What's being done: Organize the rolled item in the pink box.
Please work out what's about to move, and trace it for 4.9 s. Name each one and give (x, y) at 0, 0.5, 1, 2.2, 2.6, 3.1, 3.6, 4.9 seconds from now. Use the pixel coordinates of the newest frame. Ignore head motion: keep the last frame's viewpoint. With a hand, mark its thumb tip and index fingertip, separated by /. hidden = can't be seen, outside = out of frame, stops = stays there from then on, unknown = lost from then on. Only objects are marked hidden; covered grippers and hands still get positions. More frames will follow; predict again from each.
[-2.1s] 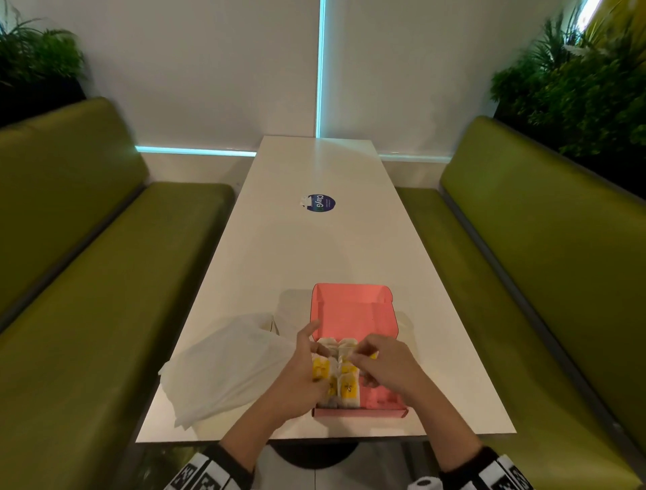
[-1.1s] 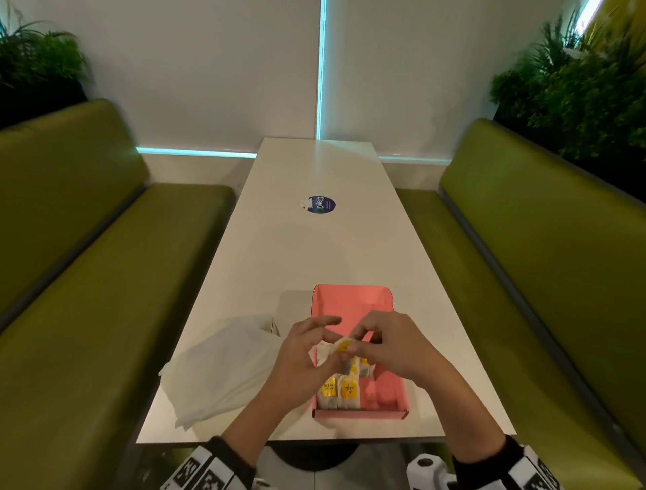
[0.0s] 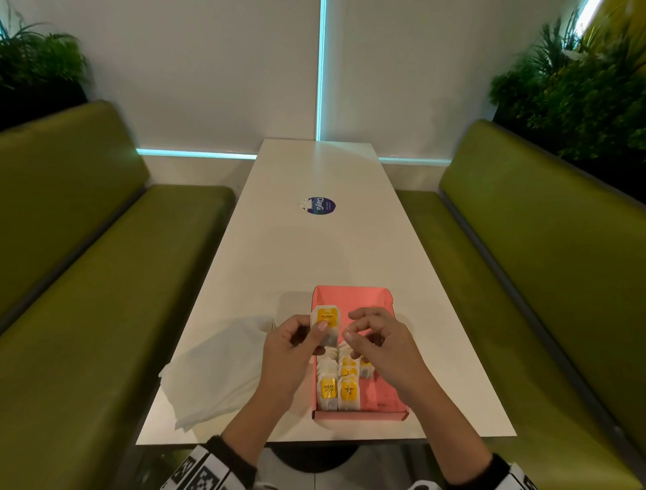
tea bag with yellow tag: (326, 322) (340, 332) (341, 333) (374, 355) (368, 370) stops
left hand: (323, 322)/(327, 322) (328, 335)/(333, 321) (333, 332)/(336, 325) (329, 377)/(331, 349) (329, 392)/(333, 357) (333, 387)/(332, 354) (332, 393)/(330, 357) (246, 397)/(253, 382)
right hand: (344, 332)/(343, 335) (340, 336)/(340, 323) (338, 342)/(339, 327) (384, 352)/(382, 352) (375, 367)/(370, 367) (377, 359)/(381, 347) (371, 364)/(372, 354) (261, 376)/(235, 361)

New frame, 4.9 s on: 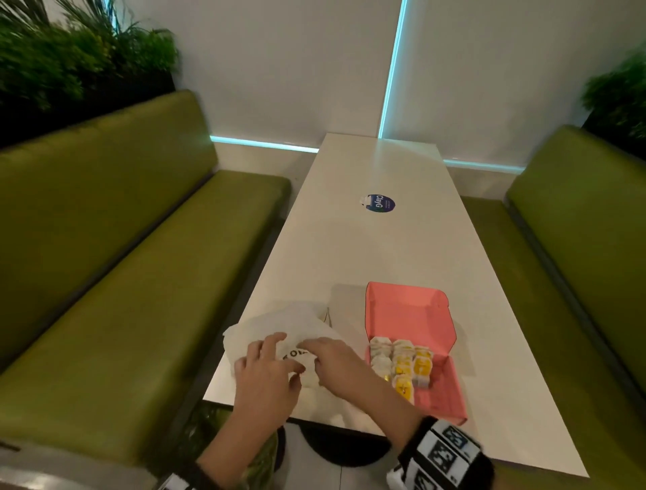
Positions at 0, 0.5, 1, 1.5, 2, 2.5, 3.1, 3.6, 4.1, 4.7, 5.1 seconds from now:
tea bag with yellow tag: hidden hidden hidden hidden (367, 287) (377, 317) (386, 329) (398, 338) (386, 333) (423, 377) (412, 344)
tea bag with yellow tag: hidden hidden hidden hidden (342, 293) (369, 333) (375, 340) (353, 336) (359, 345) (351, 343) (362, 338)
tea bag with yellow tag: hidden hidden hidden hidden (355, 300) (369, 337) (376, 346) (351, 341) (348, 329) (338, 325) (367, 366)
left hand: (306, 376)/(312, 364) (289, 368)/(279, 313) (288, 381)/(285, 324) (297, 368)/(288, 313) (311, 345)/(310, 343) (368, 301)/(389, 304) (375, 313)/(392, 320) (367, 311)/(365, 323) (378, 315)/(376, 322) (365, 312)/(367, 311) (391, 339)/(396, 327)
right hand: (319, 360)/(295, 341) (305, 342)/(301, 333) (298, 363)/(309, 360) (315, 344)/(305, 347) (357, 299)/(358, 292) (360, 325)/(375, 313) (390, 341)/(393, 312) (405, 328)/(402, 316) (392, 332)/(405, 331) (420, 362)/(427, 363) (425, 345)/(425, 348)

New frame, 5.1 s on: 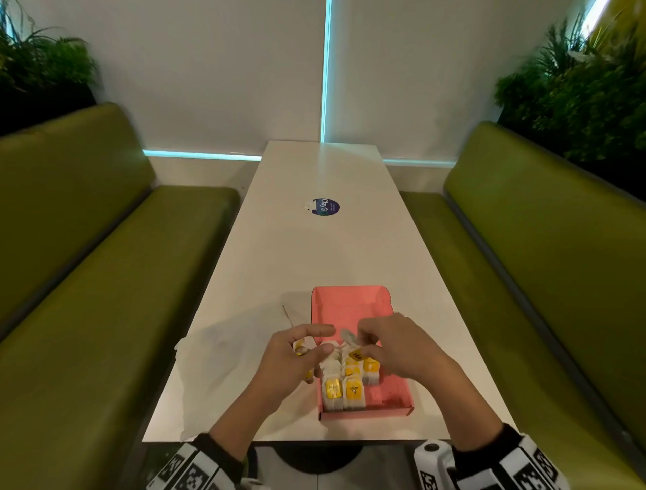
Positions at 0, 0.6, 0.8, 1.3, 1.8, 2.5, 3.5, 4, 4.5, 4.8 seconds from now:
tea bag with yellow tag: (352, 345) (343, 343) (342, 338) (353, 326) (351, 326) (345, 320) (382, 372) (371, 370) stops
tea bag with yellow tag: (302, 348) (309, 346) (307, 344) (302, 347) (314, 359) (294, 344) hidden hidden hidden hidden
tea bag with yellow tag: (309, 375) (320, 374) (318, 372) (308, 368) (306, 366) (303, 362) hidden hidden hidden hidden
left hand: (331, 344)/(335, 331) (341, 339)/(341, 346) (336, 332)/(340, 336) (327, 337)/(333, 343) (345, 351)/(350, 353) (318, 328)/(325, 319) (350, 407)/(351, 393) (346, 407)/(350, 398) stops
right hand: (365, 344)/(364, 347) (341, 348)/(347, 336) (347, 338)/(350, 343) (358, 326)/(358, 331) (352, 327)/(352, 330) (349, 326)/(349, 326) (385, 379)/(388, 374) (375, 369)/(374, 358) (371, 366)/(370, 361) (367, 370)/(369, 362)

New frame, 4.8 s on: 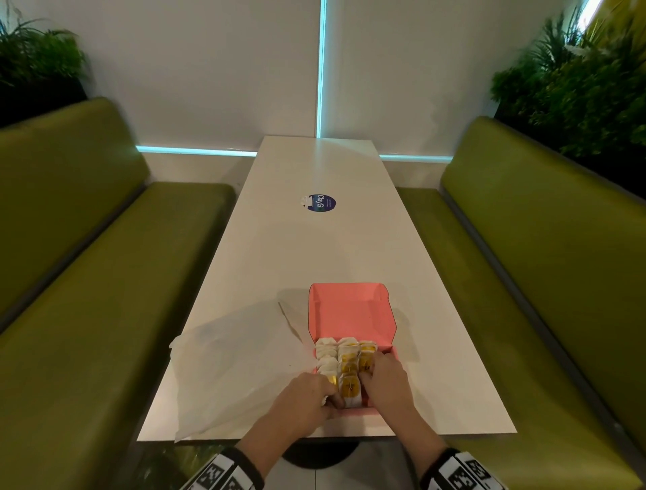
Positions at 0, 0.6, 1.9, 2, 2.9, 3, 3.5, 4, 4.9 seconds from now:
tea bag with yellow tag: hidden hidden (342, 352) (342, 355) (345, 335) (339, 378) (340, 351) (334, 335) (343, 336)
tea bag with yellow tag: hidden hidden (306, 370) (311, 380) (292, 341) (293, 339) (310, 355) (303, 345) (306, 349)
left hand: (341, 403)/(348, 394) (340, 401)/(349, 393) (320, 336)/(339, 344) (334, 348)/(345, 349) (314, 327)/(315, 318) (313, 324)/(320, 317) (338, 350)/(342, 348) (330, 335)/(334, 336) (335, 344)/(339, 329)
right hand: (363, 366)/(365, 358) (368, 363)/(368, 362) (344, 340)/(342, 344) (343, 342)/(341, 346) (348, 341)/(350, 348) (341, 369)/(341, 370) (342, 341)/(342, 335) (342, 338)/(346, 339) (342, 345)/(337, 329)

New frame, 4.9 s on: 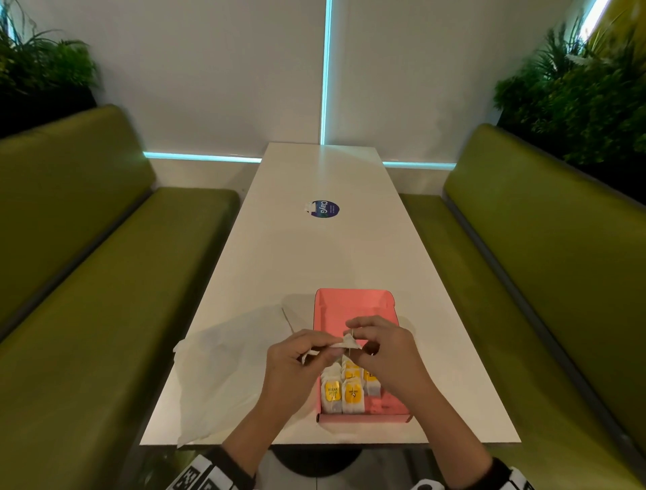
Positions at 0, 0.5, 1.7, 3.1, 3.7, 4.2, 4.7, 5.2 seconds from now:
tea bag with yellow tag: (345, 341) (341, 343) (357, 341) (371, 381) stops
tea bag with yellow tag: (309, 355) (305, 353) (319, 359) (327, 409) (327, 409) (327, 408) (325, 408) (330, 369)
left hand: (338, 350)/(342, 334) (332, 342)/(338, 336) (342, 354)/(342, 348) (343, 410)/(348, 403) (341, 411)/(346, 403) (342, 409)/(348, 400) (339, 409)/(346, 402) (345, 400)/(339, 326)
right hand: (344, 351)/(340, 335) (340, 355)/(338, 345) (359, 346)/(360, 344) (370, 373)/(367, 380) (366, 372)/(374, 357) (367, 367)/(376, 349) (366, 386)/(366, 386) (340, 385)/(327, 363)

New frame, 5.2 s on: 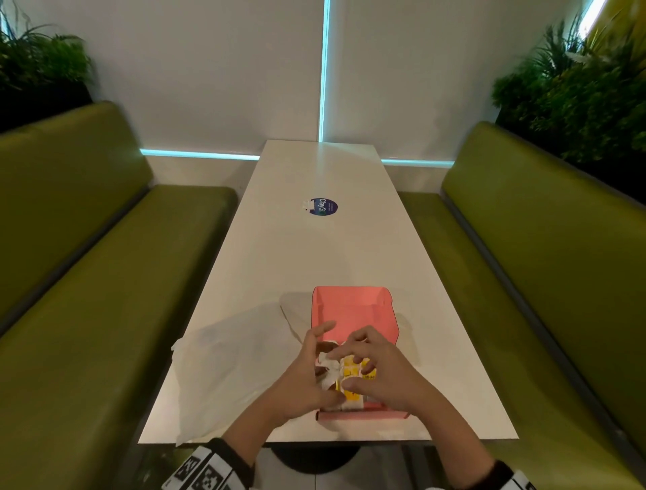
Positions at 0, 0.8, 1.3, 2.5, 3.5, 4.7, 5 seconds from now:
tea bag with yellow tag: (329, 367) (355, 338) (336, 365) (330, 345) (343, 338) (343, 348) (353, 351)
left hand: (344, 398)/(338, 324) (332, 342)/(336, 325) (339, 355)/(344, 350) (325, 334)/(328, 313) (333, 347)/(342, 338) (336, 340)/(339, 336) (343, 349)/(344, 348)
right hand: (339, 383)/(326, 361) (351, 341)/(349, 343) (343, 351)/(351, 340) (340, 350)/(339, 351) (340, 351)/(331, 338) (339, 353)/(343, 344) (350, 357)/(352, 350)

